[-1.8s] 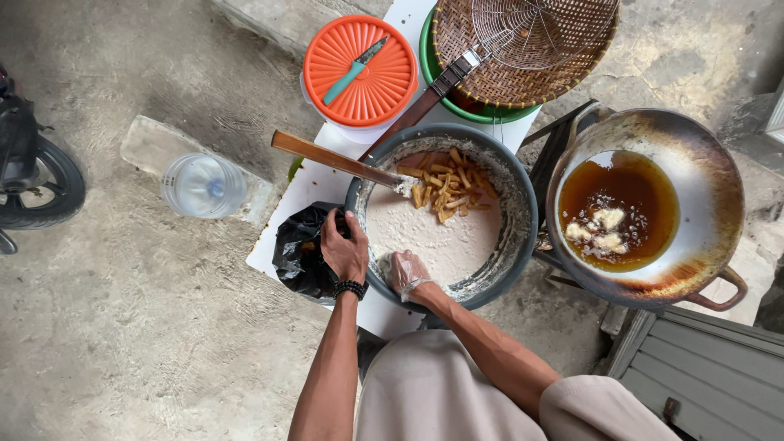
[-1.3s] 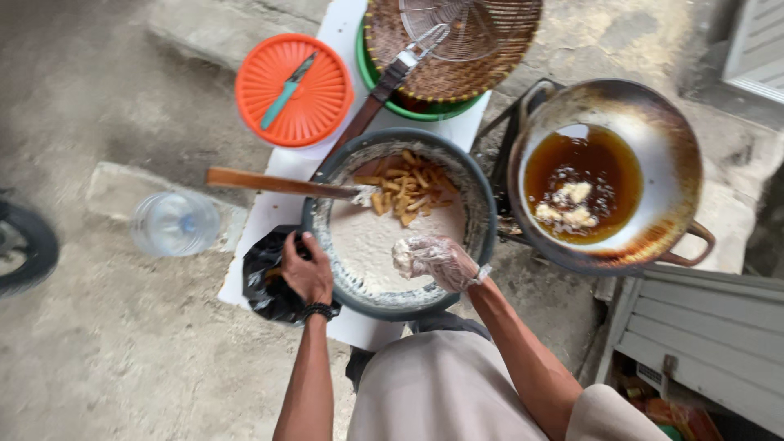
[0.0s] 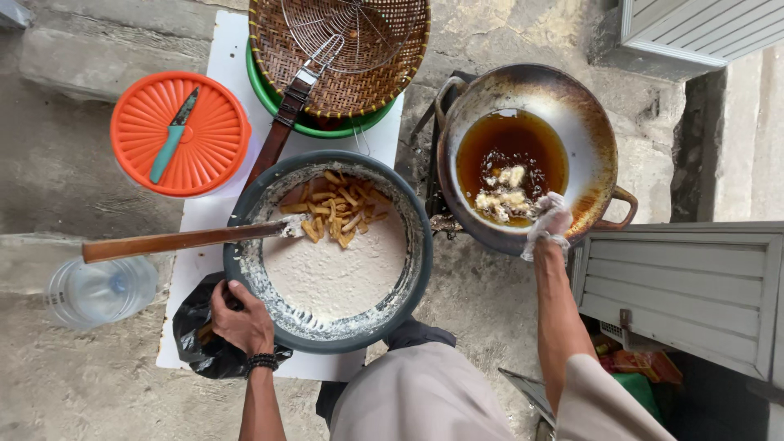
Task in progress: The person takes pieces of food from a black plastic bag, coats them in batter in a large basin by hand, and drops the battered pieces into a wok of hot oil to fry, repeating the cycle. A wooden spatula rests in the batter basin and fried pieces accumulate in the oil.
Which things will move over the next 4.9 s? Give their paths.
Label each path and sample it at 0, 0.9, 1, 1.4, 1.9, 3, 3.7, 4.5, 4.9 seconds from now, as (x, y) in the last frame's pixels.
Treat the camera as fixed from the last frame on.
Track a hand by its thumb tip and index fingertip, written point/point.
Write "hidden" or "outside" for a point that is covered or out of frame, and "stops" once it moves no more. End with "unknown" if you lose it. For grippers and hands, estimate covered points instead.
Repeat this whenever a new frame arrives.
battered food strip: hidden (347, 271) (322, 282) (305, 309) (303, 308) (475, 194) hidden hidden hidden
right hand: (548, 188)/(537, 197) (361, 267)/(351, 263) (335, 281)/(324, 280) (307, 313)/(309, 315) (304, 306)/(309, 308) (472, 187)/(473, 193) (446, 205)/(443, 212) (370, 230)/(370, 225) (327, 283)/(319, 283)

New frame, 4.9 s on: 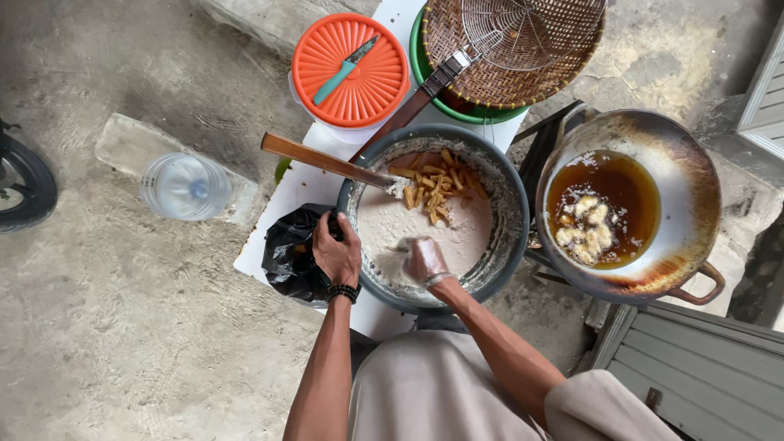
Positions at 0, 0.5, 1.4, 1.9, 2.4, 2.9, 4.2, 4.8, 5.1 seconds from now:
battered food strip: (403, 245) (379, 270) (414, 262) (572, 228) hidden hidden hidden hidden hidden
battered food strip: hidden hidden hidden hidden hidden hidden (381, 269) (410, 258) (559, 234)
right hand: (409, 251)/(401, 248) (381, 275)/(384, 275) (430, 265)/(419, 256) (571, 220)/(572, 218) (592, 204)/(589, 207) (477, 210)/(473, 208) (383, 267)/(387, 264) (421, 262)/(412, 250) (572, 231)/(560, 225)

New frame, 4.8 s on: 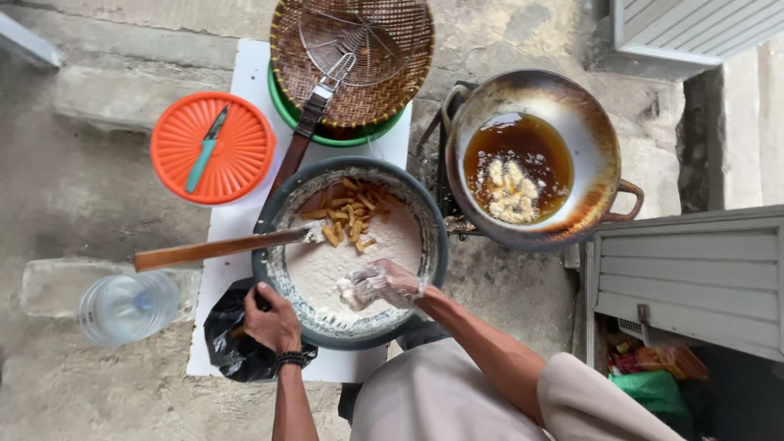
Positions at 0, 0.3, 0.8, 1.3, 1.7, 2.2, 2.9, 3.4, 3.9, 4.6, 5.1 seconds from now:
battered food strip: (348, 292) (475, 211) (486, 199) hidden hidden hidden hidden hidden hidden hidden hidden
battered food strip: hidden hidden hidden hidden (364, 238) (349, 284) (333, 311) (387, 270) (497, 201) hidden hidden
right hand: (359, 291)/(348, 282) (485, 204)/(475, 202) (485, 199)/(482, 197) (524, 166)/(517, 160) (370, 241)/(369, 237) (351, 287)/(346, 290) (337, 317)/(338, 314) (405, 273)/(395, 266) (504, 195)/(497, 197) (536, 173)/(527, 168) (362, 256)/(358, 250)

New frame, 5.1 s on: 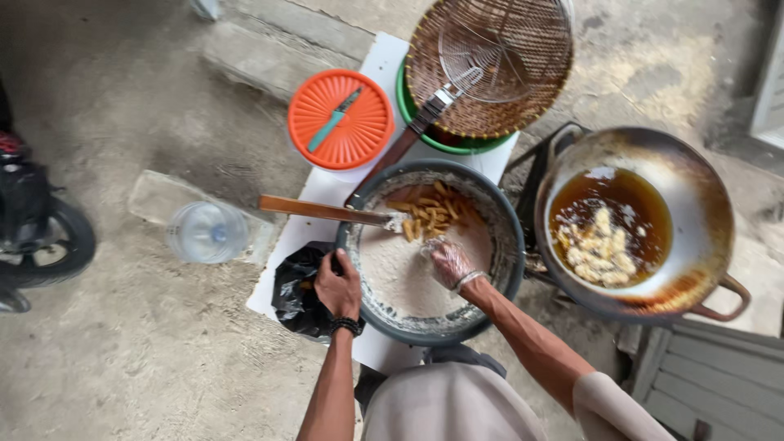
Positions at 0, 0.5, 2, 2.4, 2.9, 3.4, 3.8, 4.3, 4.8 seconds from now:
battered food strip: (428, 247) (390, 274) (510, 268) (583, 253) (576, 243) hidden hidden hidden hidden
battered food strip: hidden hidden hidden hidden hidden hidden (428, 245) (375, 258) (392, 298)
right hand: (431, 259)/(429, 253) (396, 279)/(391, 277) (533, 270)/(516, 261) (581, 247)/(577, 244) (585, 235)/(582, 240) (489, 239)/(483, 238) (433, 245)/(436, 237) (386, 260)/(383, 251) (393, 303)/(394, 300)

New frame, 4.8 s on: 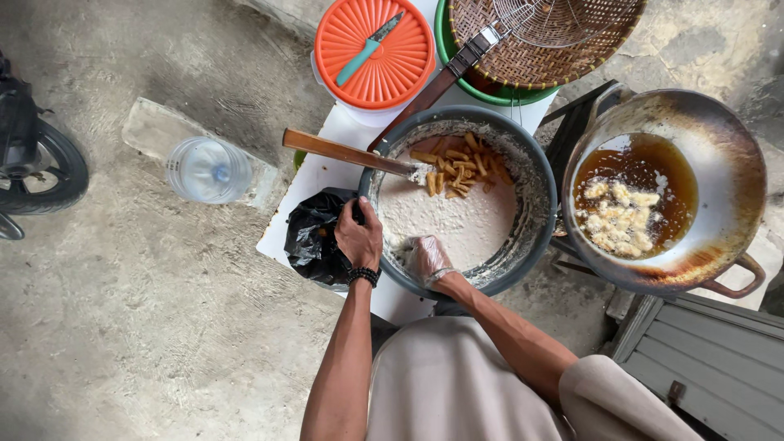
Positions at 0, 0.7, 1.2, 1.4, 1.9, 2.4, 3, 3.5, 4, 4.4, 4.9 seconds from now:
battered food strip: (408, 250) (400, 255) (410, 248) (481, 234) (598, 218) hidden hidden hidden hidden hidden hidden
battered food strip: hidden hidden hidden hidden hidden hidden hidden (407, 245) (407, 255) (412, 251) (604, 229)
right hand: (410, 255)/(410, 252) (397, 253)/(402, 254) (430, 246)/(419, 244) (502, 236)/(488, 228) (601, 207)/(595, 203) (668, 190)/(646, 195) (458, 178)/(464, 168) (409, 241)/(410, 246) (406, 258)/(408, 258) (419, 250)/(414, 239) (607, 225)/(599, 215)

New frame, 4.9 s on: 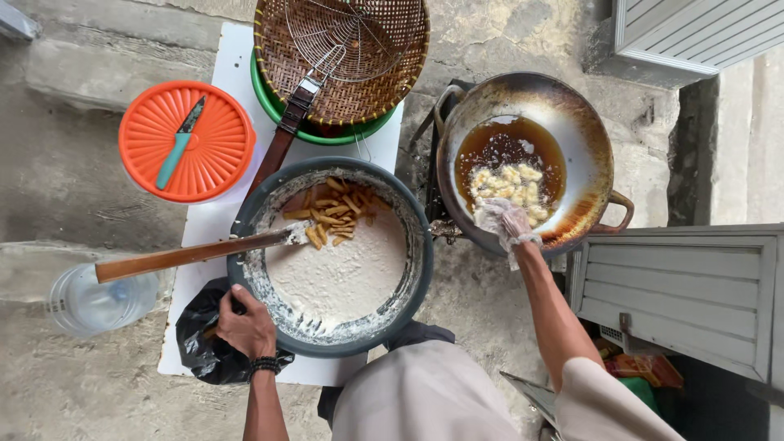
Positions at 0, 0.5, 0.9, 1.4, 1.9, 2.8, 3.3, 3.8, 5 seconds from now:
battered food strip: hidden hidden hidden (343, 231) (330, 266) (307, 312) (403, 247) (488, 218) hidden
right hand: (486, 213)/(476, 206) (478, 204)/(475, 205) (520, 179)/(514, 188) (345, 224)/(347, 230) (331, 263)/(327, 270) (308, 312)/(310, 312) (417, 246)/(403, 239) (483, 210)/(479, 206) (343, 242)/(334, 237)

